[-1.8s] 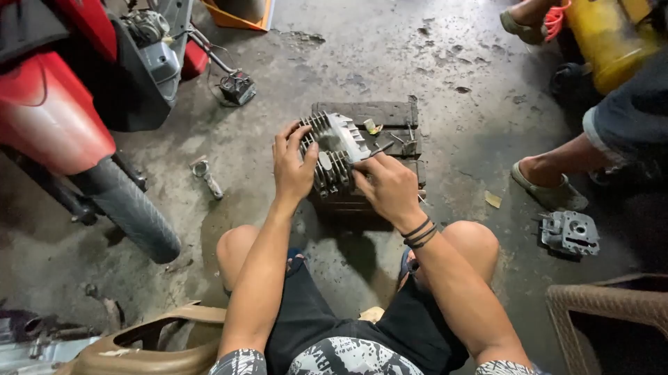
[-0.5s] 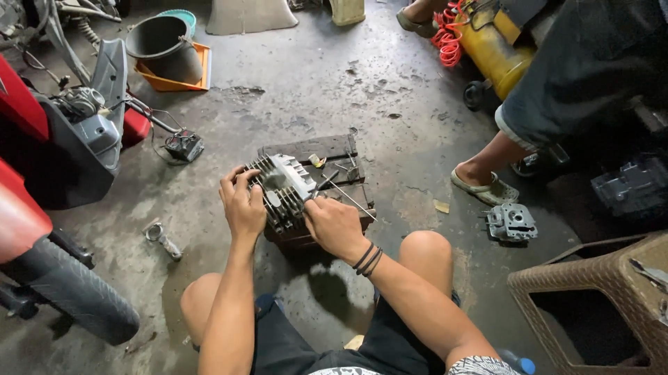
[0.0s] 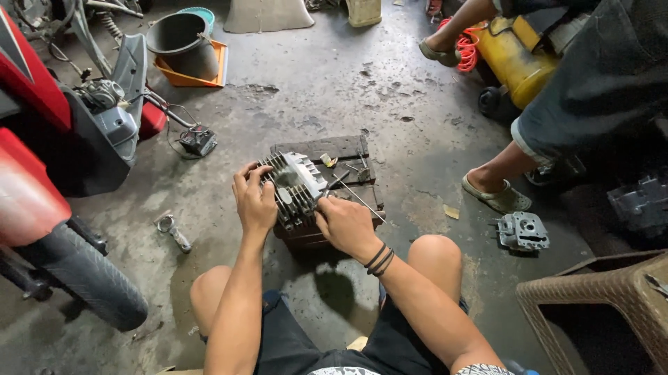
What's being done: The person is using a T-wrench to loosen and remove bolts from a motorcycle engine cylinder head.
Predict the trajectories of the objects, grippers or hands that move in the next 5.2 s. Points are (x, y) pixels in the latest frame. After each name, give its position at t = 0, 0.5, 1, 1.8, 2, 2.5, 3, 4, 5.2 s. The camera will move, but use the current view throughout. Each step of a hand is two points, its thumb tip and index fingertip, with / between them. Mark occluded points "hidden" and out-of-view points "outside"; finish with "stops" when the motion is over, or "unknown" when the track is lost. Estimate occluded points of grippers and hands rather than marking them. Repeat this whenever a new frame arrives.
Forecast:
short metal bolt: hidden hidden hidden hidden hidden (321, 193) hidden hidden (336, 197)
right hand: (316, 216)/(325, 214) (319, 223)/(326, 220) (332, 240)/(332, 231) (339, 220)/(344, 215) (344, 208)/(344, 202) (325, 198)/(324, 194) (332, 196)/(333, 194) (329, 190)/(332, 186) (331, 198)/(334, 195)

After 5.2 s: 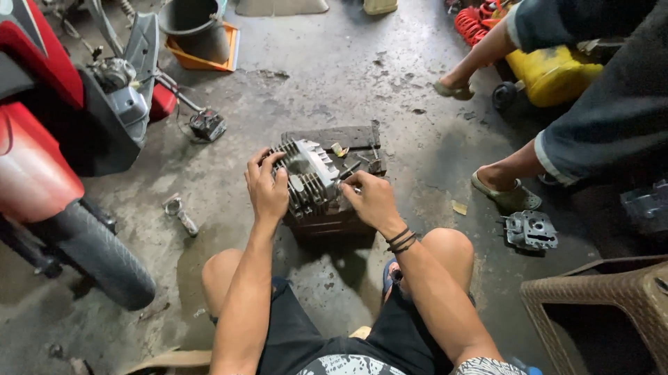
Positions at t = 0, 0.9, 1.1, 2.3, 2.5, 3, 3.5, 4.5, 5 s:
finned metal cylinder head: (307, 176) (307, 175) (308, 175) (305, 176) (304, 178) (297, 182) (296, 183) (306, 175) (316, 162)
short metal bolt: (349, 186) (348, 188) (350, 187) (348, 183) (361, 174) (350, 164) (333, 129) (347, 134) (352, 136)
left hand: (283, 170)/(283, 154) (280, 170)/(283, 153) (282, 170)/(282, 154) (281, 170)/(275, 153) (271, 171)/(264, 155) (276, 175)/(260, 155) (282, 167)/(251, 157) (278, 154)/(267, 168) (305, 153)/(282, 151)
right hand: (344, 187)/(347, 184) (340, 192)/(340, 189) (343, 192)/(344, 187) (349, 188)/(349, 183) (363, 179)/(361, 172) (354, 169)/(351, 161) (331, 148)/(327, 134) (325, 156)/(324, 158) (340, 129)/(339, 136)

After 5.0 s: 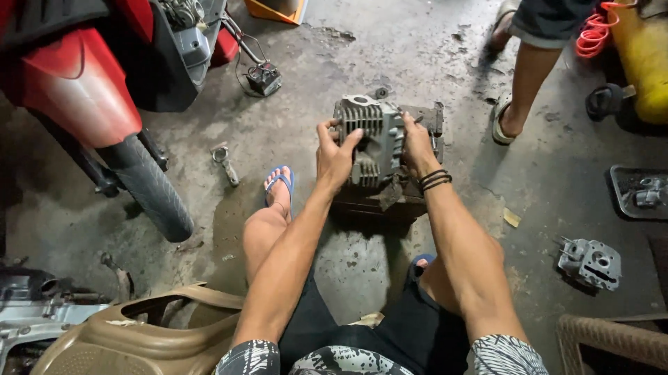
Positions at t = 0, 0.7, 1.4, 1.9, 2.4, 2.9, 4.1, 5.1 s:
T-wrench with black handle: (418, 174) (418, 174) (418, 174) (418, 174) (418, 174) (418, 174) (415, 149) (401, 127)
short metal bolt: (414, 120) (409, 122) (406, 111) (413, 113) (415, 115) hidden (411, 182) (411, 182)
left hand: (362, 131)/(338, 123) (364, 134)/(338, 129) (353, 126)/(335, 120) (356, 115)/(335, 99) (373, 122)/(359, 104) (372, 112)/(360, 97) stops
right hand: (404, 110)/(400, 117) (403, 123)/(401, 119) (410, 117)/(404, 110) (407, 111)/(399, 105) (410, 111)/(402, 106) (422, 155)/(424, 152) (424, 162)/(441, 168) (380, 153)/(377, 146)

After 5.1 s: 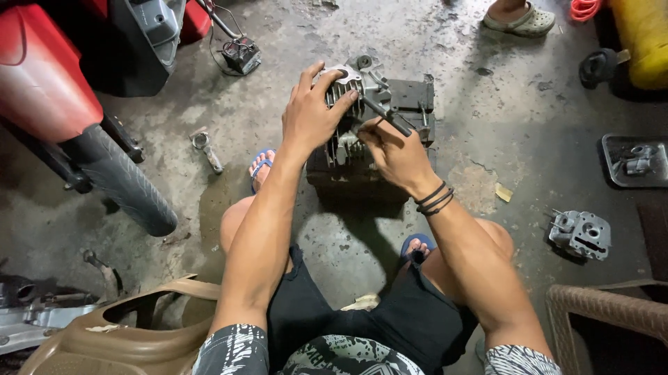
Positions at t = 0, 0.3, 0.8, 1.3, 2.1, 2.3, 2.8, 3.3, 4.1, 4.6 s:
T-wrench with black handle: (381, 118) (380, 113) (378, 109) (431, 95) (444, 92) (449, 90) (459, 91) (453, 91) stops
left hand: (354, 92)/(342, 76) (353, 94)/(342, 77) (354, 95)/(342, 77) (357, 93)/(342, 75) (369, 105)/(363, 103) (367, 105)/(361, 103) (366, 106)/(361, 99) stops
right hand: (366, 136)/(362, 128) (362, 132)/(361, 128) (359, 130)/(360, 129) (414, 98)/(411, 98) (424, 89)/(422, 88) (435, 85)/(432, 83) (440, 86)/(438, 86) (430, 88)/(427, 86) stops

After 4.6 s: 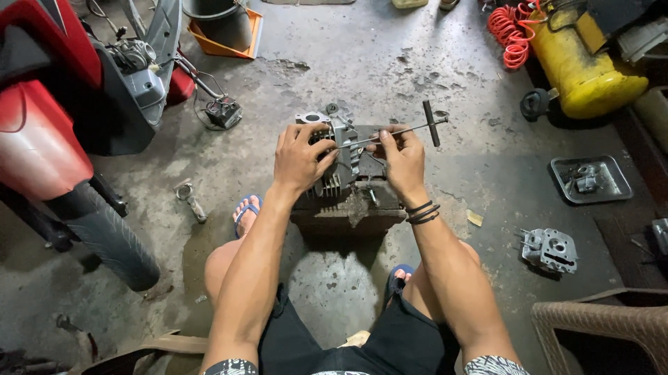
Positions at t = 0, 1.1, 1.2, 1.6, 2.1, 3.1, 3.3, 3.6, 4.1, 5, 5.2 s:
T-wrench with black handle: (399, 132) (395, 134) (395, 134) (395, 135) (392, 136) (375, 147) (375, 150) (365, 147) (342, 167) (357, 160) (344, 168)
left hand: (334, 151)/(330, 146) (332, 149)/(330, 145) (333, 149)/(330, 145) (332, 149)/(330, 146) (333, 151)/(331, 146) (324, 141)/(324, 130) stops
right hand: (385, 131)/(382, 130) (380, 135)/(379, 134) (380, 134)/(379, 134) (381, 135)/(379, 135) (380, 136)/(379, 136) (353, 158)/(354, 162) (348, 162)/(349, 163) (345, 163)/(346, 167) (329, 172)/(333, 173) (335, 167)/(343, 174) (326, 173)/(329, 174)

